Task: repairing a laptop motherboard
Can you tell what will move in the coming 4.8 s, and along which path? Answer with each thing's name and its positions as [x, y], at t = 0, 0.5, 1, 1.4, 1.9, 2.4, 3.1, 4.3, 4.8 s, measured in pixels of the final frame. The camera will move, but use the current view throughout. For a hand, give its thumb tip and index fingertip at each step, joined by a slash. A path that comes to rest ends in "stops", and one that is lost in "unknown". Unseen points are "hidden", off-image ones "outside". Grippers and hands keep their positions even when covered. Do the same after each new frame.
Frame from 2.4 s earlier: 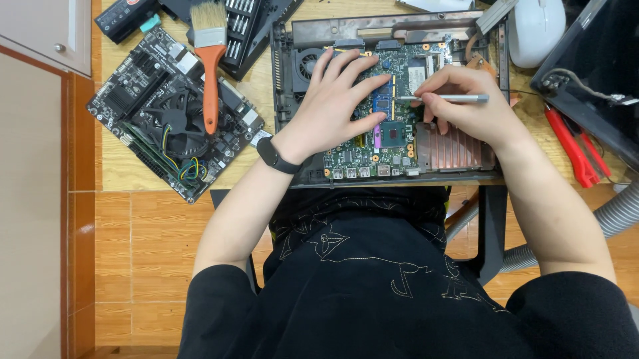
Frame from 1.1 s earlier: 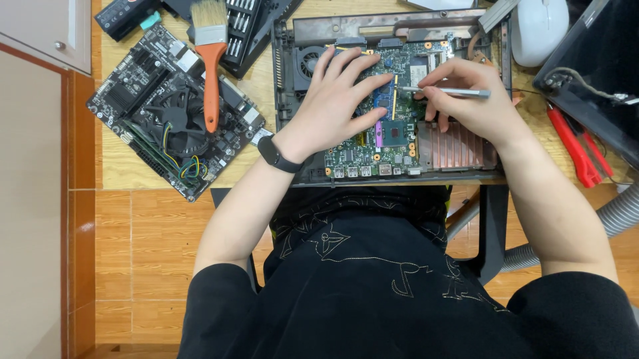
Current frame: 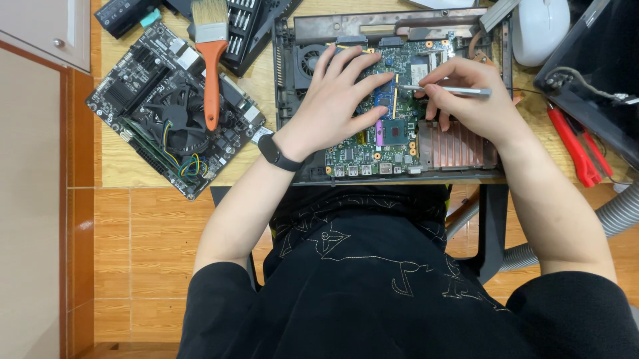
silver precision screwdriver: [450, 90] [450, 90] [452, 98] [448, 100] [469, 83] [469, 84] [466, 113] [468, 110] [467, 107]
blue RAM stick: [385, 96] [384, 96] [385, 96] [385, 97] [385, 95] [380, 103] [394, 121] [377, 114] [383, 119]
left hand: [383, 112]/[389, 76] [383, 112]/[389, 75] [383, 113]/[389, 76] [384, 115]/[389, 77] [388, 118]/[383, 65] [385, 118]/[388, 95] [377, 145]/[366, 140] [380, 130]/[382, 98] [397, 153]/[383, 85]
right hand: [429, 89]/[425, 85] [429, 89]/[425, 87] [430, 99]/[426, 96] [425, 101]/[421, 97] [450, 72]/[445, 75] [450, 75]/[446, 75] [433, 103]/[416, 108] [446, 105]/[437, 96] [441, 106]/[438, 100]

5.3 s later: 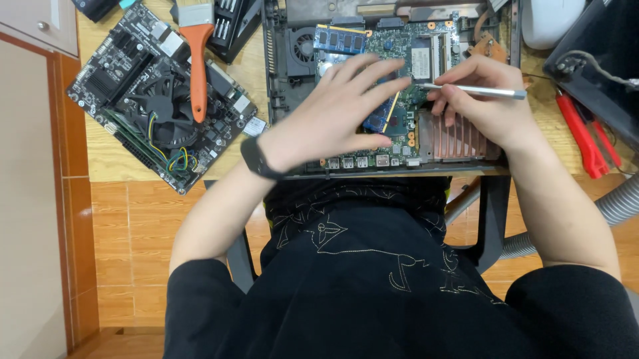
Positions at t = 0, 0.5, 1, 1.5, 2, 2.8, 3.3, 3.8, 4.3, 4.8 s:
silver precision screwdriver: [474, 90] [476, 87] [459, 91] [457, 87] [488, 75] [471, 55] [481, 54] [531, 126] [497, 128] [495, 129]
blue RAM stick: [381, 111] [379, 106] [384, 103] [387, 108] [347, 108] [311, 56] [360, 92] [438, 129] [437, 137] [434, 139]
green laptop motherboard: [385, 96] [385, 96] [385, 96] [385, 96] [383, 93] [347, 67] [354, 71] stops
left hand: [388, 145]/[407, 77] [380, 145]/[401, 53] [388, 136]/[382, 71] [387, 137]/[384, 78] [346, 133]/[347, 87] [318, 81]/[308, 41] [371, 126]/[346, 66] [444, 159]/[439, 99] [435, 168]/[437, 107] [433, 165]/[433, 108]
right hand: [446, 88]/[444, 83] [447, 87]/[443, 82] [427, 94]/[421, 89] [431, 88]/[424, 82] [457, 82]/[464, 64] [433, 64]/[432, 46] [447, 56]/[446, 39] [495, 109]/[475, 118] [461, 130]/[457, 121] [460, 133]/[455, 125]

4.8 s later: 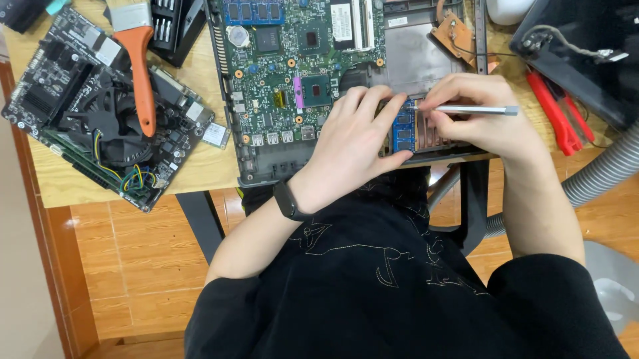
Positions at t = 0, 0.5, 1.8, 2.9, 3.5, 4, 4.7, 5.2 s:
silver precision screwdriver: [467, 110] [469, 111] [467, 106] [466, 106] [479, 101] [478, 115] [465, 132] [464, 133]
blue RAM stick: [404, 127] [403, 128] [404, 129] [403, 129] [405, 118] [407, 115] [409, 114] [409, 109]
left hand: [405, 155]/[400, 93] [406, 155]/[402, 95] [405, 155]/[400, 96] [405, 158]/[400, 95] [410, 146]/[402, 103] [397, 136]/[402, 113] stops
right hand: [432, 117]/[426, 108] [429, 115]/[429, 106] [429, 112]/[427, 105] [427, 110]/[425, 105] [443, 92]/[444, 95] [443, 105]/[437, 100] [431, 118]/[435, 112] [432, 113]/[438, 107]

